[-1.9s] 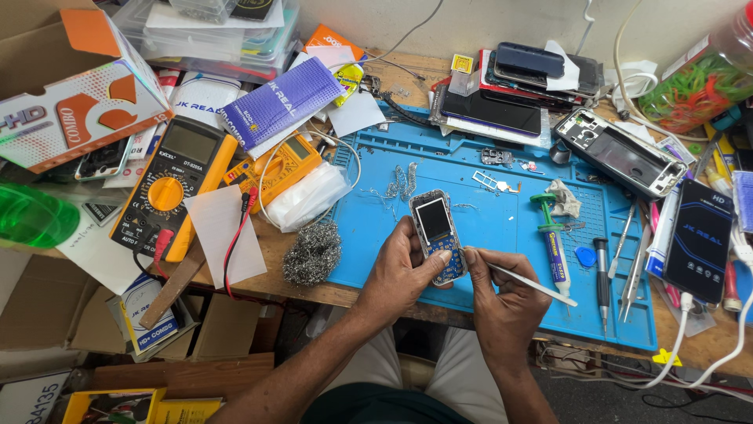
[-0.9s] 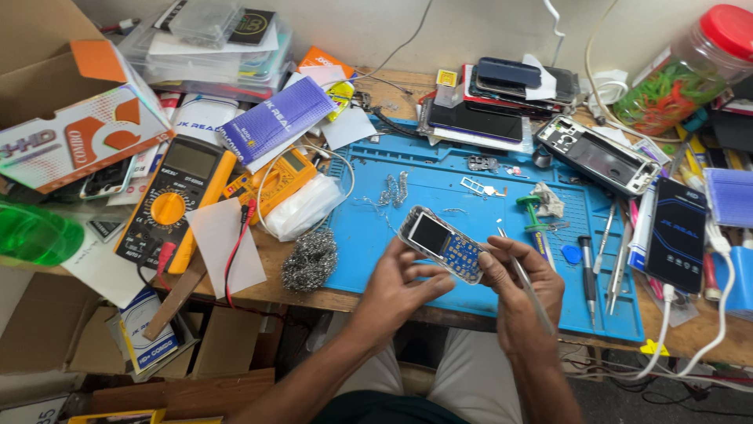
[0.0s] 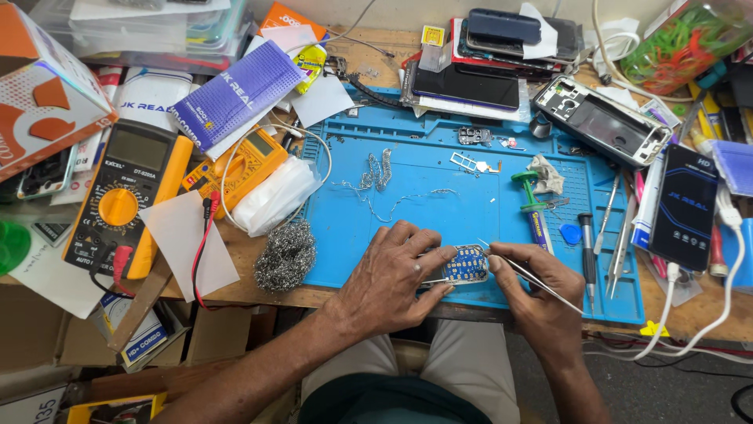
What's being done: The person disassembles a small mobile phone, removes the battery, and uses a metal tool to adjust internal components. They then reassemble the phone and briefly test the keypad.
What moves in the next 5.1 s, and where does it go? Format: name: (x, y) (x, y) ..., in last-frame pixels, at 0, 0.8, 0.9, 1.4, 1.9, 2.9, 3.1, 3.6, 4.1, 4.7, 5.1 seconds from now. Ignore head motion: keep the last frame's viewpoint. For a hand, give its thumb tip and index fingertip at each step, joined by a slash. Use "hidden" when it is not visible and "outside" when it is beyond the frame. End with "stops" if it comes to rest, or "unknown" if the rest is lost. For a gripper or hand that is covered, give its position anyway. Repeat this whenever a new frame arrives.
small opened keypad phone: (453, 266) (452, 263) (453, 263) (451, 264) (456, 264) (459, 247) (454, 248) (470, 261) (472, 252) (450, 257) (452, 258)
metal tweezers: (532, 278) (513, 285) (514, 286) (516, 284) (532, 273) (508, 259) (485, 227) (516, 252) (520, 277) (490, 240) (496, 235)
left hand: (447, 292)/(451, 251) (446, 289)/(451, 250) (445, 289)/(451, 249) (446, 288)/(451, 249) (447, 288)/(450, 250) (396, 270)/(397, 235) (409, 261)/(419, 222) (436, 262)/(452, 218) (431, 250)/(429, 201) (445, 261)/(447, 205) (443, 263)/(444, 206)
right hand: (493, 262)/(495, 246) (472, 264)/(474, 248) (473, 264)/(474, 248) (476, 263)/(475, 247) (485, 255)/(483, 246) (452, 276)/(483, 238) (440, 258)/(461, 228) (466, 267)/(494, 232) (473, 286)/(504, 251) (460, 258)/(466, 231) (461, 260)/(469, 228)

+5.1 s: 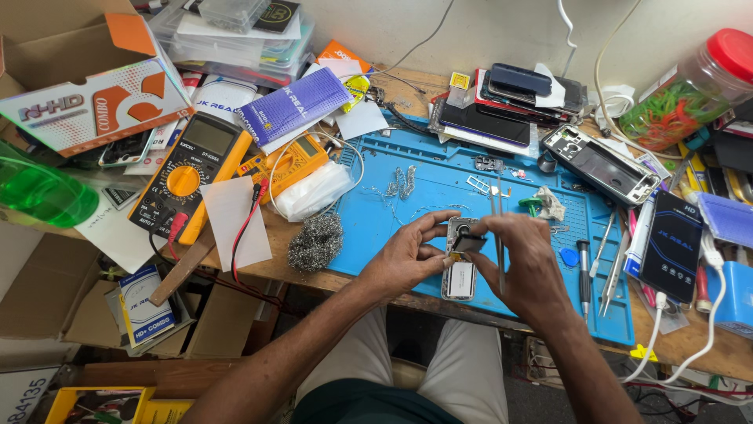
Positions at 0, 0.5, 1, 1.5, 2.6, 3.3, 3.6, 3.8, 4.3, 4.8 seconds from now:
small opened keypad phone: (460, 259) (459, 260) (455, 259) (441, 263) (441, 251) stops
metal tweezers: (500, 239) (515, 252) (490, 242) (494, 243) (500, 256) stops
left hand: (452, 262)/(456, 215) (444, 258)/(461, 215) (442, 254)/(458, 216) (445, 246)/(471, 231) (435, 277)/(442, 235) (432, 278)/(444, 238) (432, 279)/(445, 238) (431, 278)/(445, 239) (428, 284)/(441, 233) (429, 285)/(443, 237)
right hand: (468, 262)/(477, 231) (485, 249)/(495, 236) (468, 243)/(469, 234) (470, 244)/(469, 228) (468, 254)/(467, 241) (469, 255)/(467, 244) stops

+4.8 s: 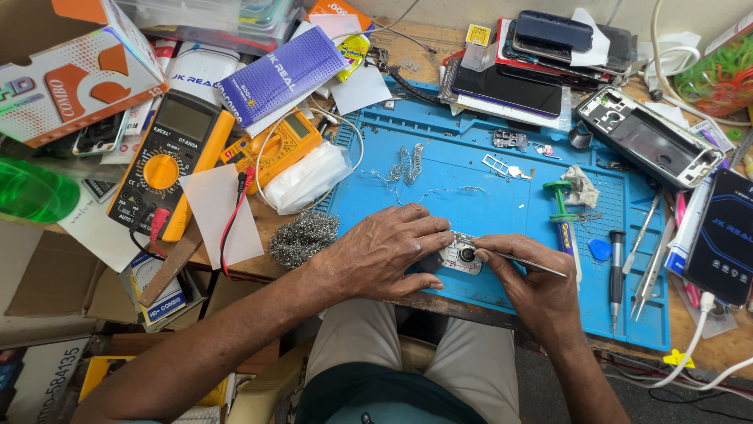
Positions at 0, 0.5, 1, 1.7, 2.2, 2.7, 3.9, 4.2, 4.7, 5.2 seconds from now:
small opened keypad phone: (452, 253) (453, 252) (450, 248) (450, 249) (452, 245) (454, 247) (470, 239) (501, 245) (490, 280) (487, 274)
metal tweezers: (518, 260) (517, 260) (553, 253) (544, 293) (504, 298) (560, 282) (565, 269) (555, 253) (530, 253) (513, 250)
left hand: (437, 289)/(455, 234) (436, 289)/(454, 234) (433, 288)/(450, 231) (413, 271)/(442, 236) (425, 276)/(446, 255) (438, 274)/(451, 257) (464, 263)/(478, 218) (508, 268)/(508, 209) (489, 229)/(491, 231) (480, 219)/(487, 234)
right hand: (481, 256)/(479, 244) (484, 255)/(481, 243) (515, 244)/(514, 231) (504, 268)/(502, 253) (475, 269)/(476, 254) (525, 262)/(534, 240) (531, 264)/(537, 240) (507, 250)/(509, 228) (499, 245)/(505, 227) (494, 241)/(499, 228)

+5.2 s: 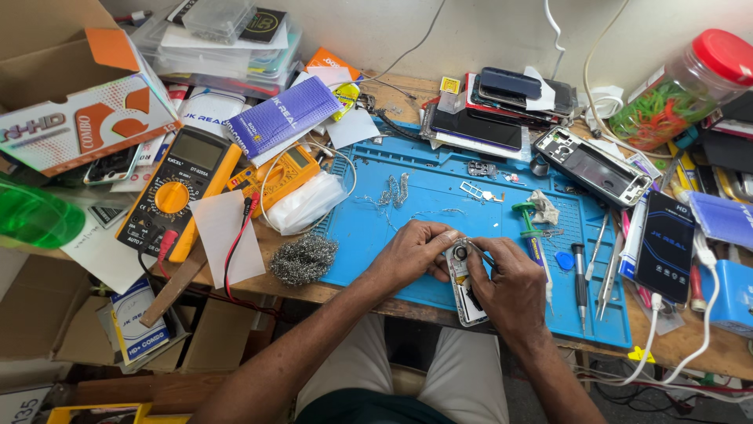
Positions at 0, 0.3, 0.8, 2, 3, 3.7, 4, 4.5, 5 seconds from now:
metal tweezers: (486, 259) (482, 257) (482, 255) (499, 237) (556, 256) (530, 264) (533, 259) (532, 263) (532, 273)
left hand: (457, 234)/(463, 249) (458, 233)/(467, 247) (455, 237)/(470, 240) (462, 248)/(467, 249) stops
right hand: (469, 252)/(473, 241) (468, 253)/(473, 244) (471, 253)/(471, 240) (473, 250)/(475, 245) (590, 226)/(534, 229) (500, 258)/(507, 251) (507, 251)/(513, 244) (506, 255)/(514, 249) (498, 262)/(506, 256)

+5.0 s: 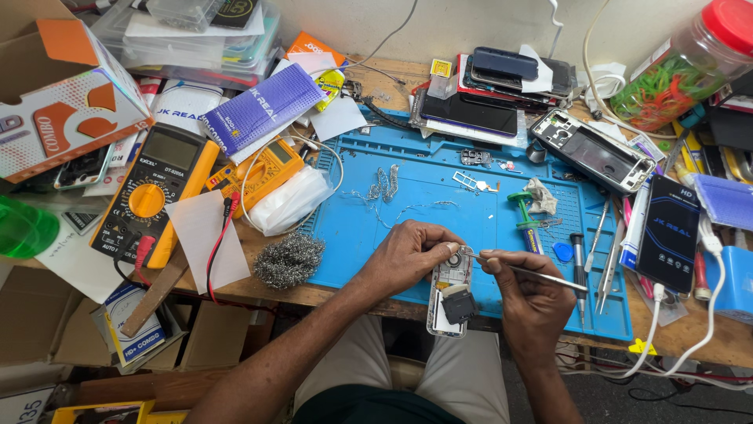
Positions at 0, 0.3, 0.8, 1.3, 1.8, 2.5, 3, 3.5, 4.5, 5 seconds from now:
metal tweezers: (528, 272) (531, 272) (531, 254) (473, 243) (487, 230) (531, 252) (528, 252) (522, 256) (525, 249) (524, 249)
right hand: (493, 261)/(501, 255) (498, 260)/(507, 254) (501, 237)/(495, 229) (471, 255)/(470, 248) (479, 239)/(479, 242) (499, 247)/(493, 241) (493, 249)/(489, 242) stops

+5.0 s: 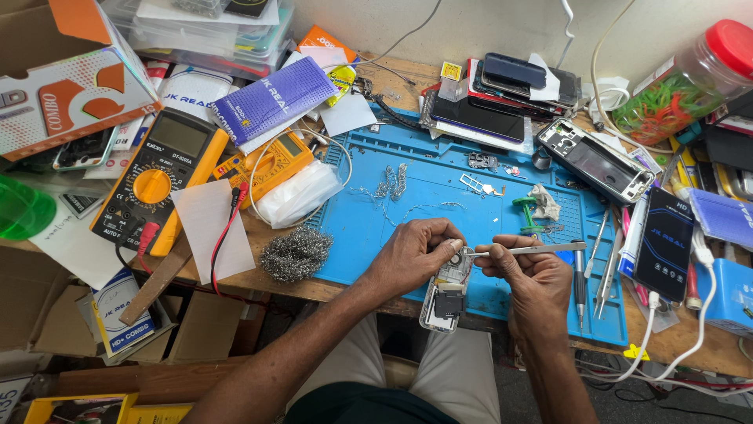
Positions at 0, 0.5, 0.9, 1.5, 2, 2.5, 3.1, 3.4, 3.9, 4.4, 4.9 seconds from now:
metal tweezers: (526, 250) (527, 252) (545, 256) (474, 243) (481, 236) (474, 235) (479, 233) (499, 231) (491, 239) (490, 244) (483, 243)
right hand: (494, 249)/(495, 240) (493, 251)/(496, 241) (530, 245)/(518, 239) (470, 254)/(469, 246) (468, 254)/(471, 249) (466, 256)/(476, 254) (469, 256)/(472, 254) (472, 248)/(469, 244) (466, 257)/(471, 264) (471, 260)/(468, 267) (471, 258)/(474, 270)

